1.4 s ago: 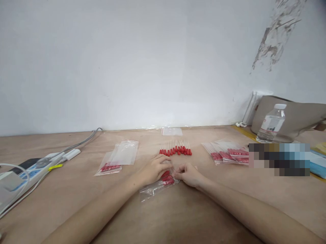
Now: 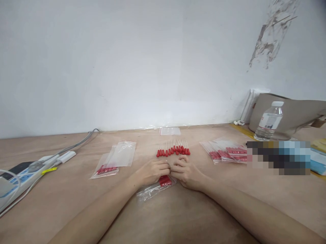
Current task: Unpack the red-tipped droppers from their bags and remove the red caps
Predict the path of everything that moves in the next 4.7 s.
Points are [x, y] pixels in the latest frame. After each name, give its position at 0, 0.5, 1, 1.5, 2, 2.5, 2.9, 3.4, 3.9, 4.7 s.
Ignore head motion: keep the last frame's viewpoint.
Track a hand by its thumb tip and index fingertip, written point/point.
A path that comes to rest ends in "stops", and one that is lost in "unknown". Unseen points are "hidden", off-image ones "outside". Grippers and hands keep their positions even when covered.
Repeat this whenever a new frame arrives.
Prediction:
clear zip bag: [156, 187] [157, 186] [173, 177] [172, 175] [173, 175] [166, 171] [167, 170] [166, 170] [167, 170] [169, 171]
bunch of red-tipped droppers: hidden hidden hidden hidden hidden [159, 165] [151, 162] [147, 148] [153, 152] [153, 153]
left hand: [168, 172]/[167, 177] [166, 168]/[168, 171] [160, 165]/[158, 164] [165, 173]/[160, 159] [167, 174]/[167, 162] [156, 165]/[156, 159] [147, 161]/[146, 154] [148, 148]/[149, 148] [152, 152]/[152, 151] [151, 155]/[151, 153]
right hand: [174, 172]/[173, 178] [178, 171]/[173, 173] [177, 170]/[178, 165] [178, 172]/[175, 167] [178, 171]/[178, 171] [178, 171]/[177, 170] [180, 170]/[179, 170] [180, 170]/[179, 170] [180, 171]/[178, 170] [182, 169]/[179, 170]

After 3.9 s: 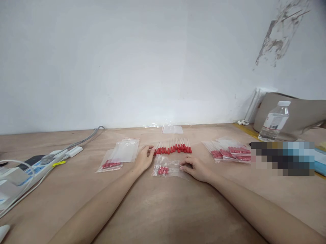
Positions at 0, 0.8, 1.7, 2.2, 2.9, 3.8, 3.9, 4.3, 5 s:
clear zip bag: [169, 167] [170, 168] [172, 170] [169, 170] [170, 169] [171, 171] [170, 171] [167, 172] [127, 151]
bunch of red-tipped droppers: [166, 170] [166, 170] [166, 171] [146, 158] [147, 148] [153, 150] stops
left hand: [154, 149]/[155, 148] [153, 152]/[153, 150] [159, 172]/[165, 169] [143, 160]/[143, 157] [151, 147]/[148, 148] [164, 174]/[170, 160] [164, 179]/[170, 165] [160, 174]/[156, 158] [125, 139]/[127, 135]
right hand: [181, 168]/[180, 167] [184, 167]/[181, 167] [181, 175]/[178, 167] [181, 174]/[178, 165] [182, 174]/[179, 166] [181, 177]/[173, 164] [180, 177]/[173, 165] [181, 182]/[175, 169] [183, 171]/[178, 165]

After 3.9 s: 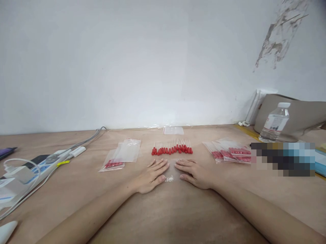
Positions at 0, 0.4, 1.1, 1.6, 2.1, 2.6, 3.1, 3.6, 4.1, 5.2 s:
clear zip bag: [171, 171] [168, 172] [129, 151] stops
clear zip bag: [113, 161] [113, 161] [113, 161] [111, 162] [156, 175] [171, 186] [171, 180] [168, 186] [166, 188] [166, 188]
left hand: [165, 179]/[171, 165] [161, 173]/[158, 158] [127, 139]/[129, 135] [111, 144]/[103, 151] [149, 164]/[151, 160] [167, 206]/[171, 206] [172, 188]/[178, 167] [179, 173]/[183, 173] [177, 173]/[178, 176] [177, 173]/[178, 177]
right hand: [181, 177]/[174, 165] [182, 182]/[176, 169] [184, 171]/[179, 165] [184, 171]/[179, 165] [178, 170]/[177, 175] [177, 167]/[177, 168] [180, 175]/[182, 180] [178, 177]/[183, 181] [178, 177]/[182, 182] [180, 171]/[180, 177]

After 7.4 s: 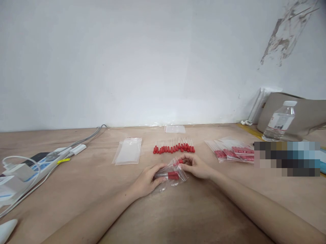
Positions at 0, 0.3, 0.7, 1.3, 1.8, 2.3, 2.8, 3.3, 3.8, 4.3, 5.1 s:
clear zip bag: [169, 178] [169, 177] [166, 177] [166, 177] [166, 177] [167, 177] [168, 177] [170, 177] [169, 177] [163, 181] [163, 181]
bunch of red-tipped droppers: [179, 163] [185, 158] [176, 136] [153, 148] [154, 148] [154, 149] [154, 148] [154, 148] [154, 148] hidden hidden
bunch of red-tipped droppers: [170, 176] [170, 176] [170, 176] [170, 176] [170, 176] [170, 176] [171, 174] [179, 167] [194, 158] [177, 138] [156, 147]
left hand: [165, 178]/[168, 166] [165, 180]/[167, 166] [157, 151]/[158, 145] [157, 154]/[155, 145] [157, 152]/[157, 146] [158, 154]/[159, 149] [165, 175]/[170, 165] [165, 179]/[170, 164] [164, 184]/[175, 169] [160, 149]/[160, 143] [159, 154]/[155, 145]
right hand: [178, 167]/[177, 164] [188, 155]/[189, 155] [178, 136]/[180, 136] [156, 147]/[156, 143] [183, 150]/[182, 154] [181, 168]/[178, 167] [177, 181]/[173, 174] [180, 171]/[178, 169] [199, 153]/[198, 152] [177, 140]/[177, 137] [158, 148]/[158, 141]

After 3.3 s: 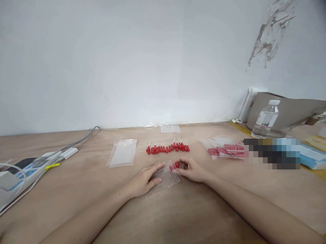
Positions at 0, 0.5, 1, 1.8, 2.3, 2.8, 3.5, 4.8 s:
clear zip bag: [166, 177] [164, 177] [159, 181] [159, 181] [159, 181] [161, 183] [125, 154] [122, 156]
clear zip bag: hidden hidden hidden hidden hidden [232, 147] [228, 147] [163, 188]
bunch of red-tipped droppers: [174, 166] [189, 157] [172, 138] [151, 147] stops
left hand: [161, 179]/[166, 164] [160, 184]/[170, 168] [156, 149]/[155, 143] [154, 155]/[150, 145] [159, 158]/[157, 158] [160, 169]/[159, 161] [118, 148]/[115, 142] [165, 176]/[169, 169]
right hand: [175, 170]/[173, 168] [194, 151]/[193, 151] [172, 140]/[172, 137] [153, 148]/[153, 141] [180, 168]/[182, 172] [180, 172]/[172, 170] [226, 152]/[224, 145] [172, 180]/[169, 173]

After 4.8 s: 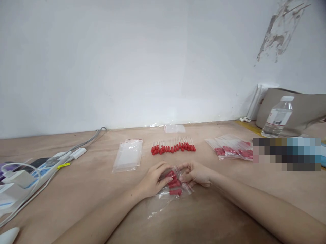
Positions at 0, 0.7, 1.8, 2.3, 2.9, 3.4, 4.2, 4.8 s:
clear zip bag: [170, 188] [166, 193] [163, 190] [161, 195] [160, 192] [167, 183] [164, 177] [163, 177]
bunch of red-tipped droppers: hidden hidden hidden hidden hidden hidden [192, 141] [164, 144]
left hand: [171, 177]/[175, 169] [174, 176]/[179, 182] [172, 175]/[176, 177] [171, 176]/[173, 181] [169, 184]/[172, 169] [168, 190]/[168, 169] [165, 186]/[164, 167] [164, 185]/[164, 169]
right hand: [179, 181]/[175, 173] [174, 182]/[177, 170] [178, 174]/[175, 177] [179, 176]/[176, 180] [180, 177]/[172, 180] [173, 182]/[171, 174] [197, 139]/[196, 137] [166, 145]/[163, 144]

